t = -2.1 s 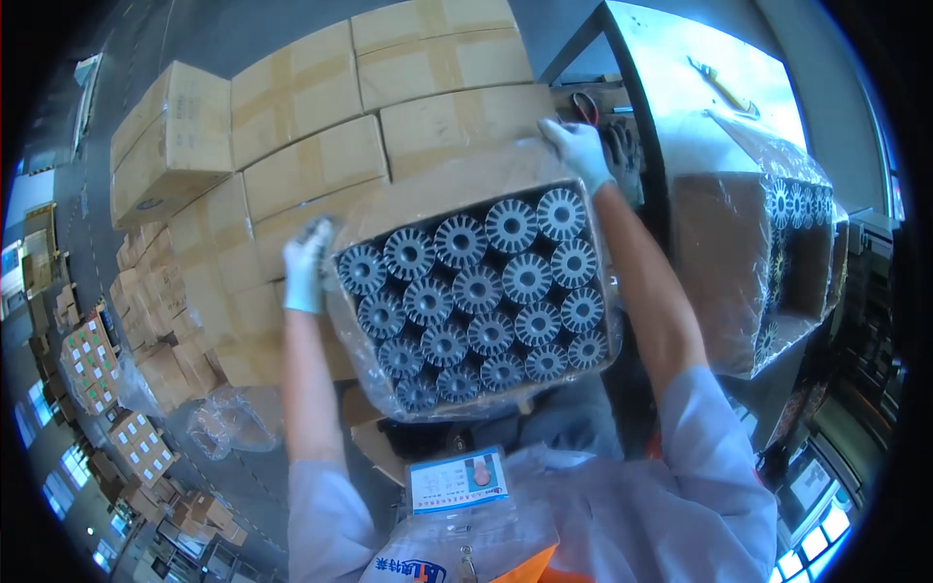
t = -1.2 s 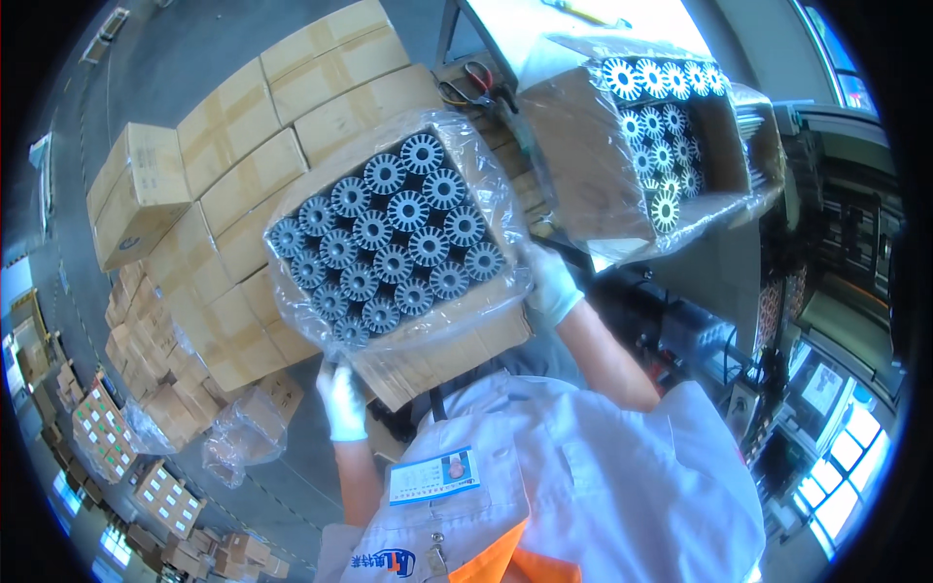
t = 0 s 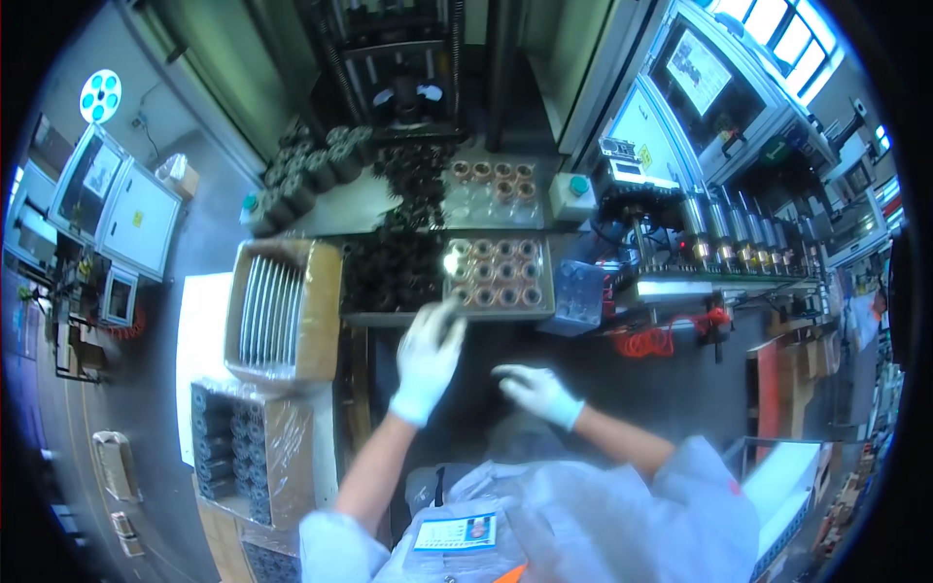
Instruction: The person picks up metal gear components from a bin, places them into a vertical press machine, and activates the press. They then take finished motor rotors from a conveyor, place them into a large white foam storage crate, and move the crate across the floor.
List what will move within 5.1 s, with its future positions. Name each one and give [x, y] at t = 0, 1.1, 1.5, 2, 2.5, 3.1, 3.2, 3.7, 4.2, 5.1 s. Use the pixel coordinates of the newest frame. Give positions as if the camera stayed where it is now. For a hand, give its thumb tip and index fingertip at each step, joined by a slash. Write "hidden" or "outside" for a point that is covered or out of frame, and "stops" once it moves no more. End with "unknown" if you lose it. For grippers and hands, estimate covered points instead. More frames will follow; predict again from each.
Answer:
copper commutator ring: [453, 310] [357, 158] [389, 106] [410, 102] [408, 110] [403, 102] [403, 102] hidden hidden hidden
assembled rotor with shaft: hidden [408, 88] [431, 169] [662, 239] [641, 232] stops
black plastic end insulator: hidden hidden hidden hidden hidden hidden [413, 183] [431, 174] [425, 95] [409, 74]
slotted steel rotor core: hidden hidden hidden hidden hidden [270, 203] [270, 203] [293, 196] [295, 204] [373, 72]
left hand: [459, 324]/[454, 304] [357, 168]/[359, 171] [393, 116]/[390, 113] [412, 113]/[405, 106] [408, 136]/[408, 112] [245, 225]/[242, 207] [252, 217]/[248, 199] [290, 211]/[287, 191] [294, 223]/[293, 203] [371, 91]/[355, 79]
right hand: [505, 385]/[496, 372] [390, 91]/[413, 75] [417, 174]/[433, 157] [655, 225]/[676, 226] [565, 250]/[566, 231] [412, 187]/[415, 175] [412, 196]/[414, 184] [426, 182]/[421, 172] [415, 101]/[415, 87] [422, 79]/[427, 69]

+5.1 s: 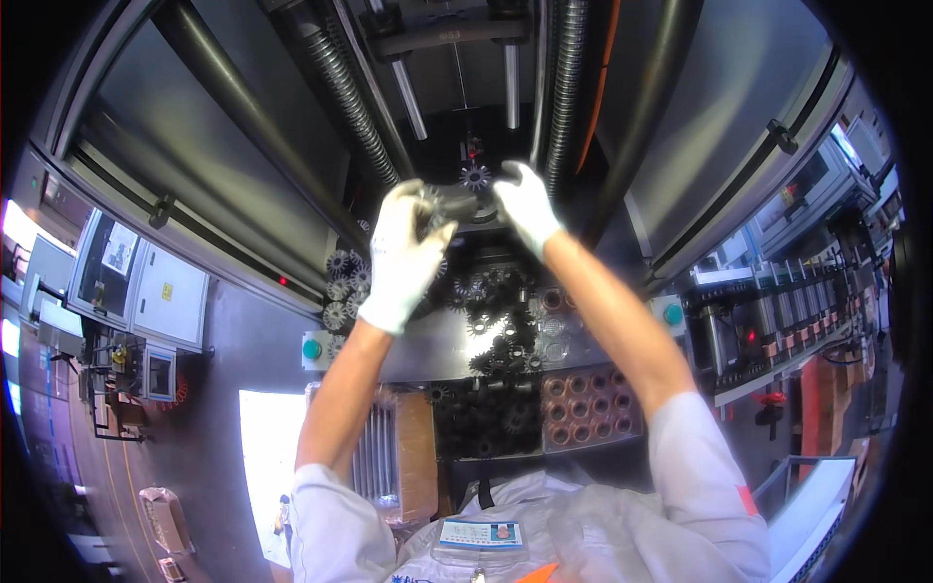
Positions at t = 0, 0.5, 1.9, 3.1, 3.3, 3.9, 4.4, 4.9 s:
slotted steel rotor core: [448, 206] [478, 150] [470, 185] stops
black plastic end insulator: hidden hidden hidden [472, 311] [473, 294] [474, 173] stops
steel shaft: hidden hidden hidden [380, 427] [375, 459] [352, 418] [440, 145] [433, 77]
left hand: [446, 229]/[423, 216] [486, 153]/[467, 131] [478, 201]/[464, 180] [392, 416]/[383, 413] [362, 425]/[361, 424] [368, 439]/[370, 432] [464, 177]/[470, 179] [458, 64]/[445, 90]
right hand: [495, 188]/[495, 168] [537, 318]/[529, 304] [502, 308]/[498, 277] [500, 304]/[484, 299] [499, 288]/[486, 274] [496, 167]/[482, 156] [526, 219]/[512, 199] [674, 396]/[670, 384]

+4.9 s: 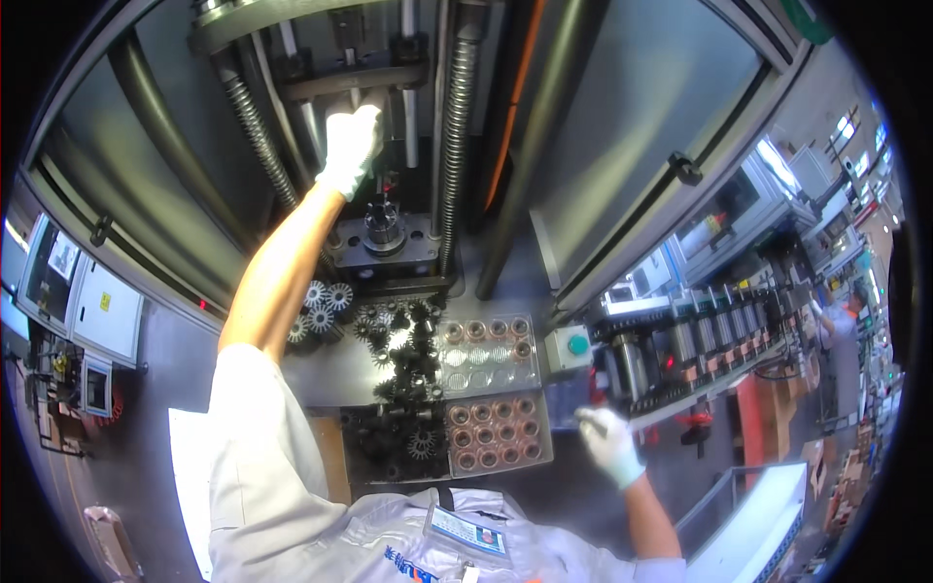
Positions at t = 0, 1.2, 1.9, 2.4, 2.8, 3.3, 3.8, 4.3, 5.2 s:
copper commutator ring: hidden [520, 333] [380, 549] outside outside outside outside outside [368, 513]
pair of slotted steel rotor cores: hidden hidden hidden hidden hidden hidden [245, 570] [247, 541] [302, 342]
left hand: [382, 99]/[367, 124] [512, 343]/[504, 333] [390, 545]/[388, 532] outside outside outside outside outside [375, 513]/[370, 506]
right hand: [588, 420]/[582, 408] [503, 398]/[503, 384] [401, 493]/[381, 484] outside outside outside/[250, 574] outside/[247, 574] [271, 555]/[252, 542] [310, 360]/[300, 335]

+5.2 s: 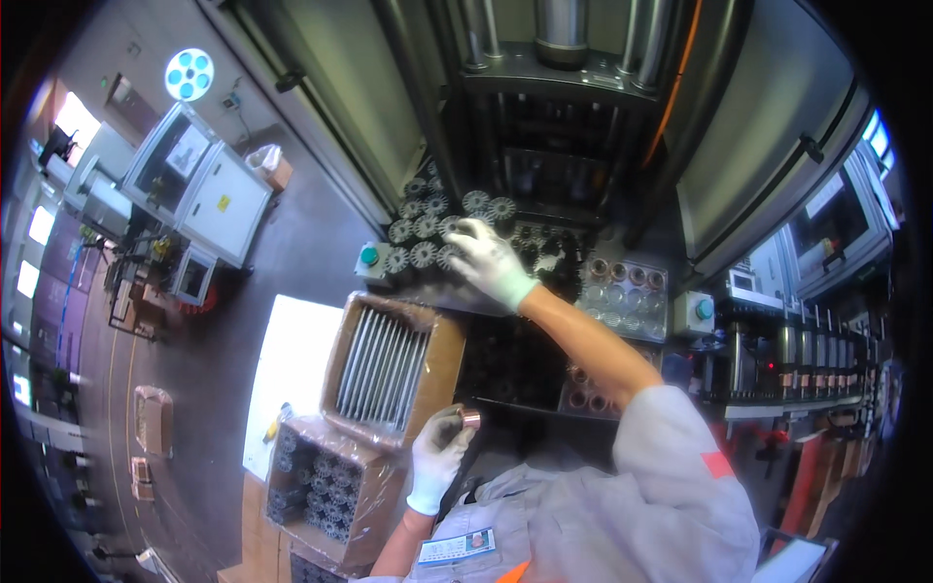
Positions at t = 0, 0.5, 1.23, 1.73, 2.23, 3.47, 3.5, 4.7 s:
slotted steel rotor core: hidden hidden [559, 181] [758, 354] [741, 356] stops
copper commutator ring: [469, 420] [507, 360] [513, 276] [551, 176] [559, 180] [549, 178] [549, 178] hidden
black plastic end insulator: hidden hidden hidden hidden hidden [547, 255] [543, 256] [562, 137]
slotted steel rotor core: [397, 261] [397, 261] [397, 261] [397, 261] [397, 261] [397, 261] [397, 261] [466, 246]
left hand: [470, 428]/[466, 420] [502, 372]/[504, 363] [508, 287]/[501, 284] [548, 183]/[547, 179] [563, 207]/[552, 187] [368, 275]/[365, 241] [364, 287]/[363, 254] [462, 272]/[455, 251]
right hand: [454, 263]/[450, 237] [540, 185]/[579, 165] [542, 151]/[567, 142] [745, 348]/[765, 346] [748, 355]/[763, 332] [553, 274]/[547, 259] [549, 271]/[545, 254] [573, 134]/[570, 122]

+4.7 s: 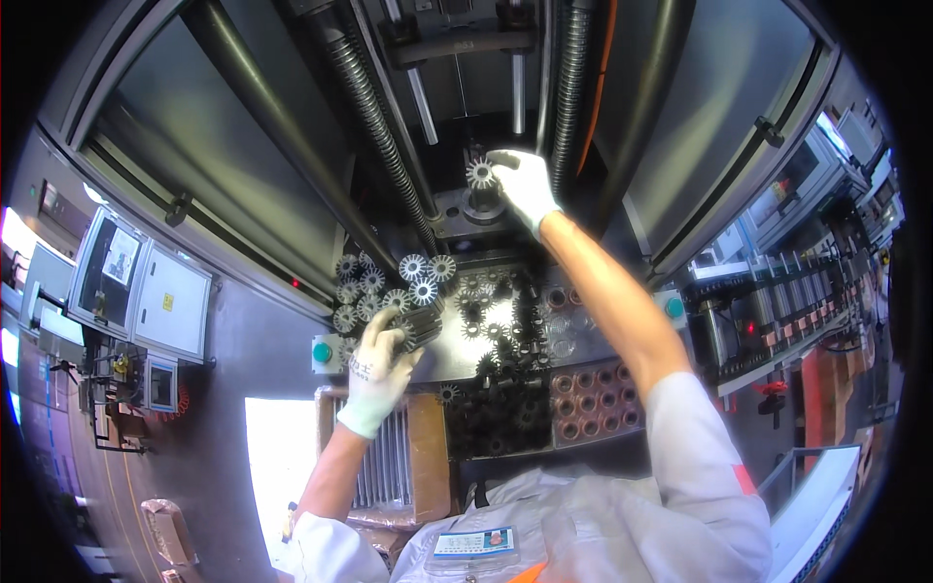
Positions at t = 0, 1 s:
slotted steel rotor core: [413, 328] [477, 158]
left hand: [417, 354]/[403, 338] [480, 166]/[473, 146]
right hand: [493, 167]/[487, 153] [490, 310]/[485, 293]

